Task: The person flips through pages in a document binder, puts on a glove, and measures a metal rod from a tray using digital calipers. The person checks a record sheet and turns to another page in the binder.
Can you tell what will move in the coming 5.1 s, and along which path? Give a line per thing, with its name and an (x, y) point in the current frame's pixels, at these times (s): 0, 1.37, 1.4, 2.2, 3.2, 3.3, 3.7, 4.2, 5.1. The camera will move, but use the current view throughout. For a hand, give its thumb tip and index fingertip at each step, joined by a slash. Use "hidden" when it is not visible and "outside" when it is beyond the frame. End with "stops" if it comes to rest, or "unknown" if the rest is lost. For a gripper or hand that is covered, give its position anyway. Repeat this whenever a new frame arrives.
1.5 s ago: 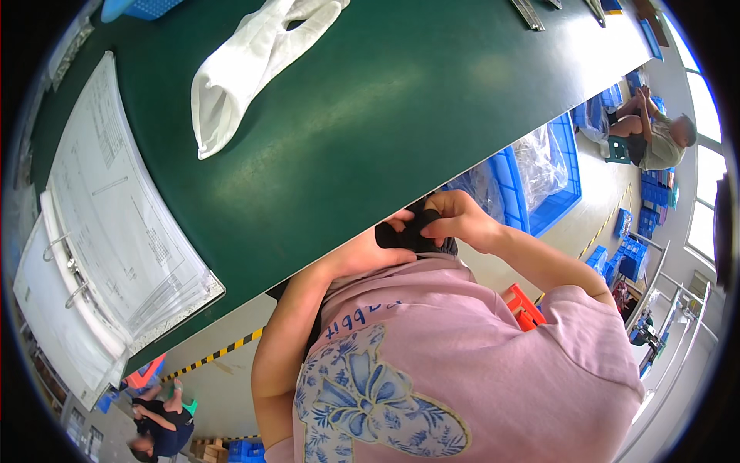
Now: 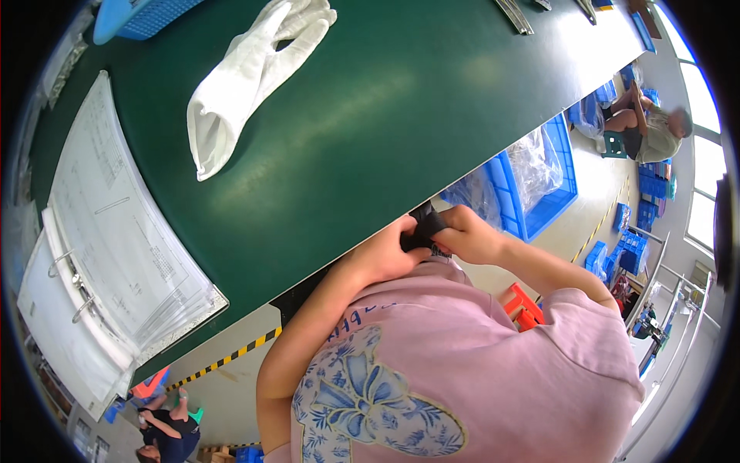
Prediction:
left hand: (426, 260)/(412, 243) (423, 269)/(410, 256) (423, 269)/(411, 256) (414, 256)/(409, 252) (419, 270)/(411, 262) (421, 268)/(413, 262) (412, 260)/(406, 258) (383, 237)/(368, 241) (326, 240)/(321, 241)
right hand: (431, 236)/(435, 248) (434, 255)/(428, 238) (433, 255)/(428, 239) (454, 258)/(441, 247) (454, 263)/(441, 253) (454, 263)/(442, 253) (455, 267)/(444, 258) (451, 270)/(430, 253) (422, 267)/(422, 248)

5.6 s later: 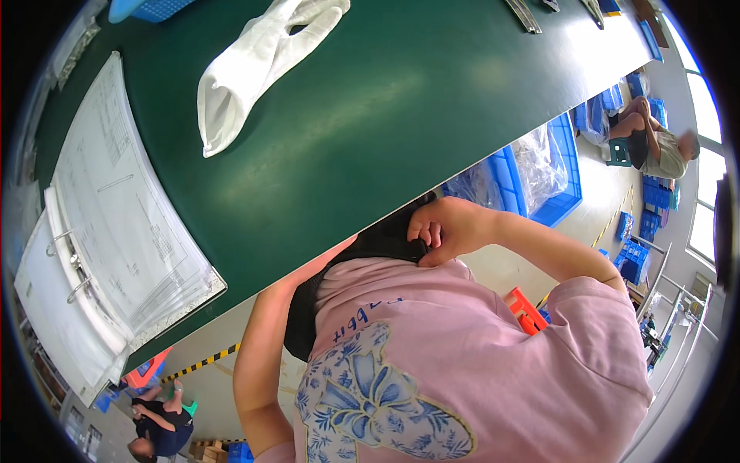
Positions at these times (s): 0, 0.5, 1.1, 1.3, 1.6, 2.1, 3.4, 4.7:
left hand: (338, 227)/(335, 216) (347, 211)/(346, 206) (403, 233)/(394, 229) (391, 233)/(386, 223) (378, 222)/(372, 208) (289, 335)/(292, 324) (338, 292)/(309, 262) (330, 316)/(324, 306)
right hand: (423, 266)/(418, 241) (425, 248)/(421, 233) (422, 256)/(421, 236) (423, 253)/(424, 234) (434, 262)/(434, 245) (355, 244)/(353, 224) (441, 254)/(409, 184) (424, 234)/(411, 234)

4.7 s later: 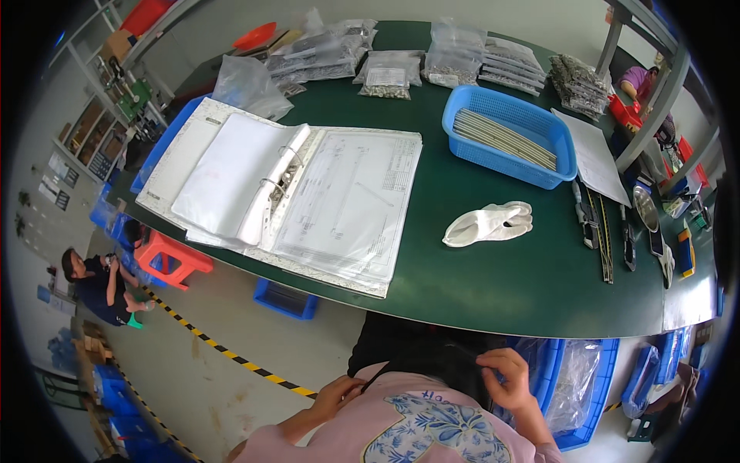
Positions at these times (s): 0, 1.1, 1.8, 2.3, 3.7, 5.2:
white glove: (488, 225) (652, 234) (627, 203) (626, 203) (579, 154) (503, 130)
left hand: (361, 393)/(363, 384) (464, 177)/(468, 156) (461, 200)/(472, 168) (471, 201)/(480, 169) (551, 213)/(567, 187) (521, 149)/(524, 140)
right hand: (485, 369)/(481, 361) (654, 236)/(660, 238) (593, 235)/(595, 234) (591, 224)/(597, 229) (584, 143)/(586, 138) (520, 149)/(519, 138)

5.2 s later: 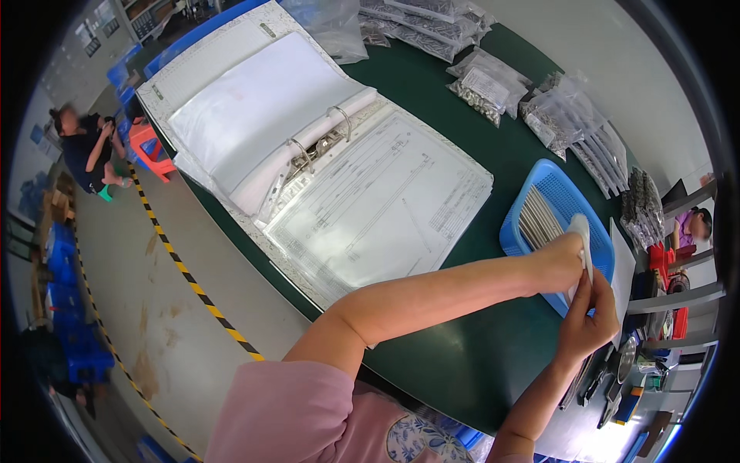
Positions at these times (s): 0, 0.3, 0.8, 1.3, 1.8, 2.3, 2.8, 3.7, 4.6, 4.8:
white glove: (582, 245) (558, 222) (567, 227) (542, 211) (531, 227) (255, 164) (173, 181) (173, 140) (355, 53) (340, 60)
open ring binder: (318, 160) (318, 160) (318, 160) (318, 160) (318, 160) (318, 160) (327, 160) (305, 153) (413, 138) (410, 138)
left hand: (582, 270)/(587, 258) (581, 205)/(582, 195) (605, 207)/(593, 189) (586, 181)/(578, 140) (548, 148)/(570, 141) (285, 108)/(265, 92) (190, 147)/(189, 152) (180, 102)/(179, 109) (384, 43)/(371, 43) (370, 49)/(352, 45)
right hand: (584, 276)/(590, 266) (546, 282)/(553, 267) (538, 291)/(543, 282) (487, 309)/(488, 306) (498, 310)/(493, 308) (450, 298)/(451, 298) (440, 302)/(441, 302) (418, 207)/(467, 182) (422, 306)/(480, 270) (422, 307)/(473, 270)

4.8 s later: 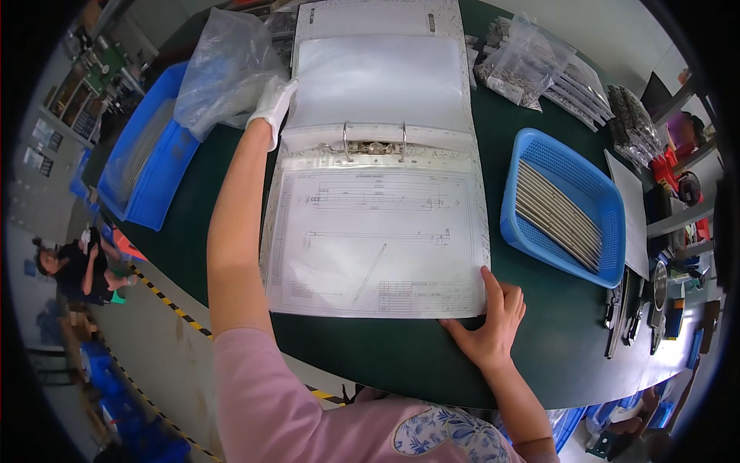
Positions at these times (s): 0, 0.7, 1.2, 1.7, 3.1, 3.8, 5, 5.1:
white glove: (273, 104) (492, 179) (523, 191) (529, 191) (408, 314) (404, 326) (412, 333) (414, 330)
digital calipers: (620, 310) (620, 310) (613, 294) (618, 275) (574, 323) (516, 313) (496, 318) (498, 316)
metal rod: hidden hidden hidden hidden (459, 307) (460, 323) (466, 332) (470, 332)
left hand: (297, 77)/(280, 78) (521, 191)/(530, 184) (539, 206)/(540, 199) (543, 200)/(539, 198) (434, 264)/(460, 283) (446, 287)/(467, 305) (454, 304)/(457, 309) (446, 286)/(466, 304)
right hand: (447, 322)/(484, 272) (574, 338)/(577, 334) (613, 281)/(616, 286) (612, 265)/(616, 267) (590, 343)/(617, 349) (539, 335)/(563, 329) (511, 338)/(538, 333) (511, 334)/(540, 328)

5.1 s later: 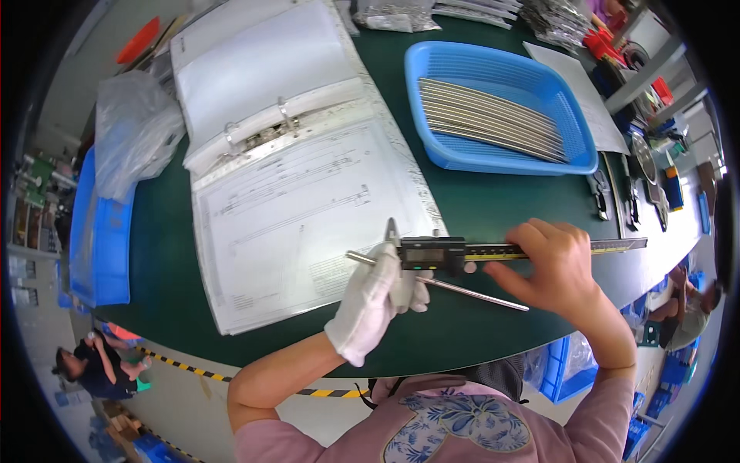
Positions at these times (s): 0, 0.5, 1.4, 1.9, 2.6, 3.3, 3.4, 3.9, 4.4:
white glove: (372, 303) (385, 307) (369, 305) (359, 307) (370, 304) (365, 304) (364, 304) (361, 301) (341, 300)
digital calipers: (462, 252) (473, 248) (509, 256) (513, 253) (441, 185) (449, 192) (447, 193) (447, 196) (485, 256)
metal rod: (437, 282) (447, 283) (429, 282) (424, 275) (426, 270) (415, 269) (415, 269) (413, 270) (427, 272)
left hand: (383, 242)/(423, 253) (408, 259)/(444, 261) (393, 247)/(421, 285) (368, 243)/(420, 261) (384, 253)/(403, 246) (369, 252)/(387, 244) (368, 251)/(386, 243) (365, 247)/(382, 240) (328, 234)/(360, 243)
right hand: (489, 267)/(520, 248) (462, 268)/(524, 243) (590, 270)/(612, 210) (600, 292)/(620, 267) (553, 254)/(560, 198) (556, 264)/(563, 238) (551, 266)/(565, 247) (539, 264)/(553, 243) (601, 293)/(620, 267)

